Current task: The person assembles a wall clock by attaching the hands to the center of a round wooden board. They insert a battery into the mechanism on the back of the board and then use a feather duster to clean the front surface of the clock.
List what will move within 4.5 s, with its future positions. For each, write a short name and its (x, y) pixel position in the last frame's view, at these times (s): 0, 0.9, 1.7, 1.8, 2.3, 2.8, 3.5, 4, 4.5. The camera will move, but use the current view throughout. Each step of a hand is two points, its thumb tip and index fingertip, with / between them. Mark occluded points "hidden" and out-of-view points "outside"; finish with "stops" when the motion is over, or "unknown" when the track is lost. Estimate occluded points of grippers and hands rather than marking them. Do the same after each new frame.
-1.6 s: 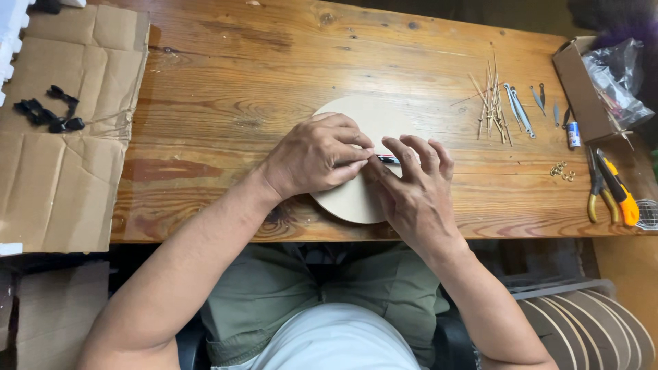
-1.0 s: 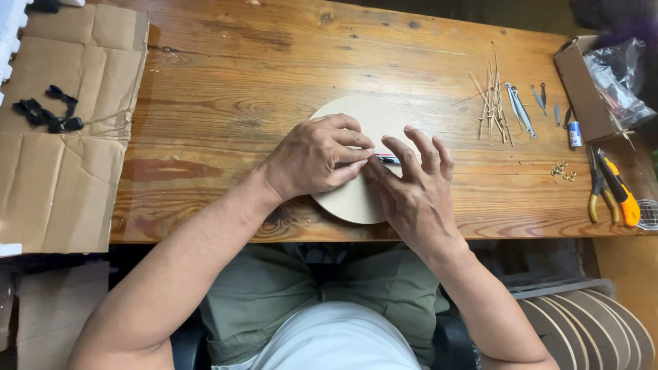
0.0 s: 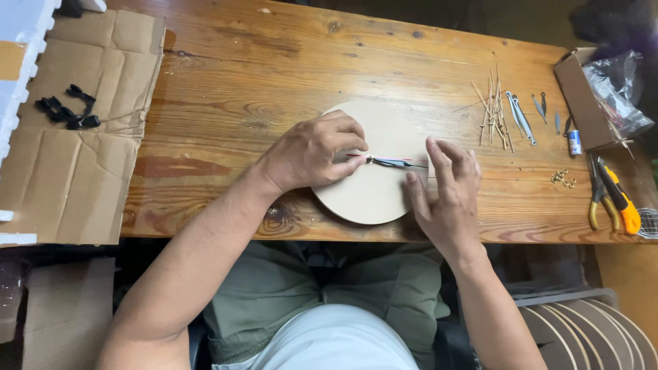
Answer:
left hand: (358, 160)/(362, 155) (328, 124)/(318, 124) (317, 111)/(310, 114) (317, 112)/(311, 115) (315, 111)/(321, 101) (319, 124)/(310, 121) (365, 158)/(358, 159) stops
right hand: (410, 175)/(428, 138) (422, 191)/(448, 151) (457, 162)/(456, 142) (458, 161)/(457, 141) (438, 170)/(448, 146) (429, 181)/(442, 154) (425, 177)/(435, 154) stops

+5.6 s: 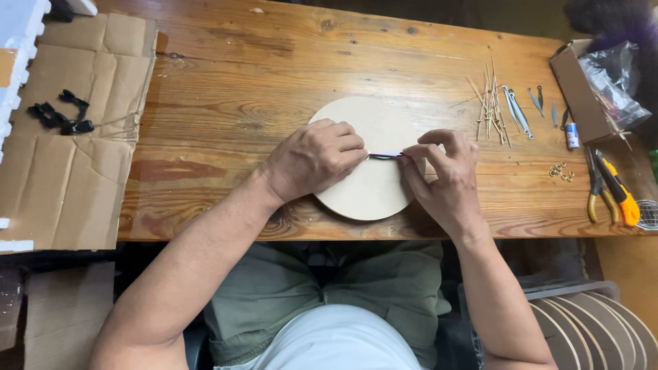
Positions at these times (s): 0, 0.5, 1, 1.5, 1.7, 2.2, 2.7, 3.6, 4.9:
left hand: (362, 154)/(353, 160) (361, 154)/(352, 160) (361, 154)/(353, 160) (340, 122)/(320, 105) (320, 120)/(315, 115) (308, 116)/(306, 122) (305, 111)/(302, 119) (306, 114)/(296, 118) (383, 153)/(378, 153)
right hand: (407, 158)/(406, 154) (408, 156)/(408, 153) (415, 159)/(419, 150) (426, 179)/(436, 151) (424, 184)/(429, 156) (442, 173)/(442, 159) (439, 178)/(441, 163) (412, 184)/(418, 179) (407, 156)/(407, 149)

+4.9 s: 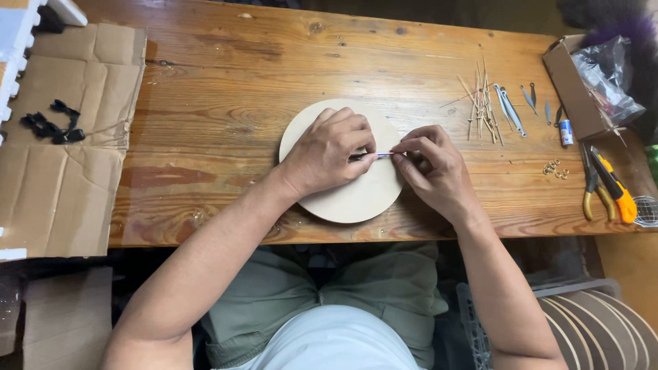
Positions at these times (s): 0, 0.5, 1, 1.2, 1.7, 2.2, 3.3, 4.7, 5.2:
left hand: (372, 155)/(366, 155) (374, 153)/(370, 155) (374, 154)/(370, 155) (375, 154)/(371, 155) (365, 162)/(365, 152) (352, 162)/(351, 154) (379, 151)/(371, 154) (379, 154)/(373, 153) (300, 211)/(301, 120)
right hand: (396, 158)/(395, 150) (400, 152)/(399, 146) (391, 152)/(392, 146) (392, 151)/(392, 146) (392, 150)/(392, 147) (395, 150)/(394, 146) (398, 151)/(397, 144) (422, 147)/(413, 136) (425, 153)/(415, 131)

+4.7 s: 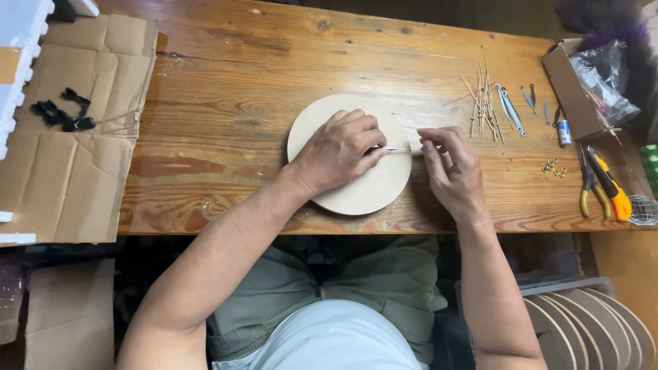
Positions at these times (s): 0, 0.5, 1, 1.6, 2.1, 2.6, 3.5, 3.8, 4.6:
round wooden clock: (350, 154) (350, 155) (357, 148) (355, 140) (355, 140) (356, 151) stops
left hand: (385, 148)/(379, 148) (308, 202)/(310, 113) (308, 190)/(296, 113) (301, 169)/(295, 115) (301, 167)/(294, 117) (306, 181)/(297, 123) (350, 226)/(349, 144) (350, 222)/(353, 147) (353, 220)/(358, 148)
right hand: (427, 142)/(418, 132) (429, 149)/(420, 127) (431, 145)/(432, 117) (432, 146)/(436, 123) (434, 145)/(435, 128) (436, 142)/(432, 127) (429, 141)/(425, 130) (429, 140)/(425, 132) (434, 142)/(432, 132)

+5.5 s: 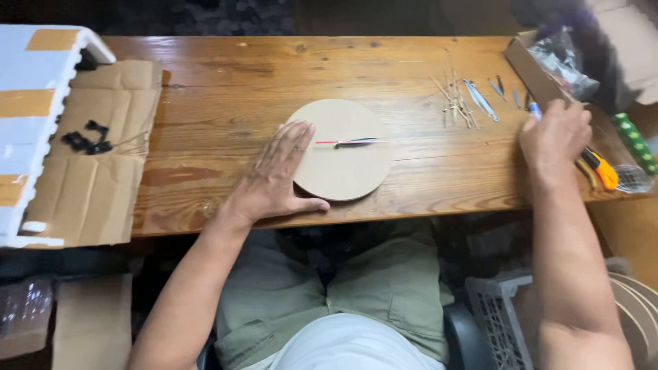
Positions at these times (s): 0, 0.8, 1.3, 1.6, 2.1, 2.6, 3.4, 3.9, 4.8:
round wooden clock: (338, 149) (334, 145) (331, 104) (314, 82) (293, 79) (290, 75) (295, 84) (303, 94) (308, 95)
blue and white AA battery: (536, 112) (535, 110) (506, 86) (445, 105) (343, 110) (314, 92) (315, 103) (320, 101) (323, 102)
left hand: (328, 212)/(313, 129) (316, 193)/(295, 160) (295, 121)/(290, 109) (281, 80)/(272, 71) (261, 69)/(248, 78) (260, 68)/(248, 86) (247, 60)/(251, 83) (259, 71)/(259, 96) (262, 74)/(262, 100)
right hand: (536, 117)/(555, 111) (533, 113)/(556, 112) (505, 90)/(506, 85) (450, 106)/(438, 104) (346, 114)/(354, 112) (314, 101)/(329, 101) (316, 122)/(312, 102) (324, 118)/(318, 97) (326, 119)/(354, 76)

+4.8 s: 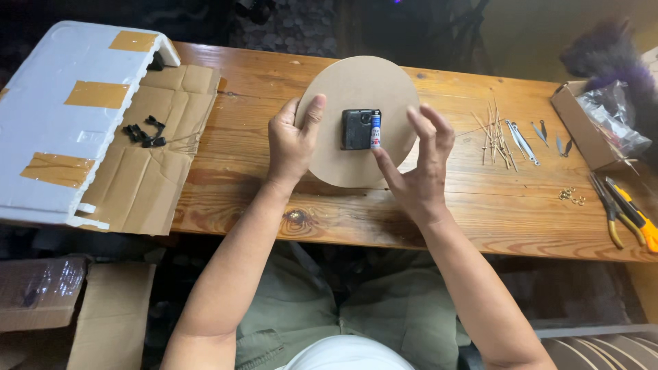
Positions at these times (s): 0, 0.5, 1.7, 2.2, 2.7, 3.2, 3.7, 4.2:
round wooden clock: (358, 121) (360, 123) (368, 126) (391, 131) (400, 131) (398, 131) (399, 132) (395, 128)
left hand: (320, 99)/(316, 122) (326, 95)/(320, 117) (330, 104)/(321, 126) (353, 139)/(341, 131) (353, 143)/(358, 134) (358, 144)/(356, 136) (354, 144)/(358, 138) (352, 141)/(357, 137)
right hand: (375, 146)/(409, 109) (378, 149)/(425, 104) (384, 152)/(436, 102) (394, 142)/(453, 109) (409, 130)/(466, 109) (407, 132)/(463, 109) (413, 131)/(464, 108) (418, 133)/(474, 104)

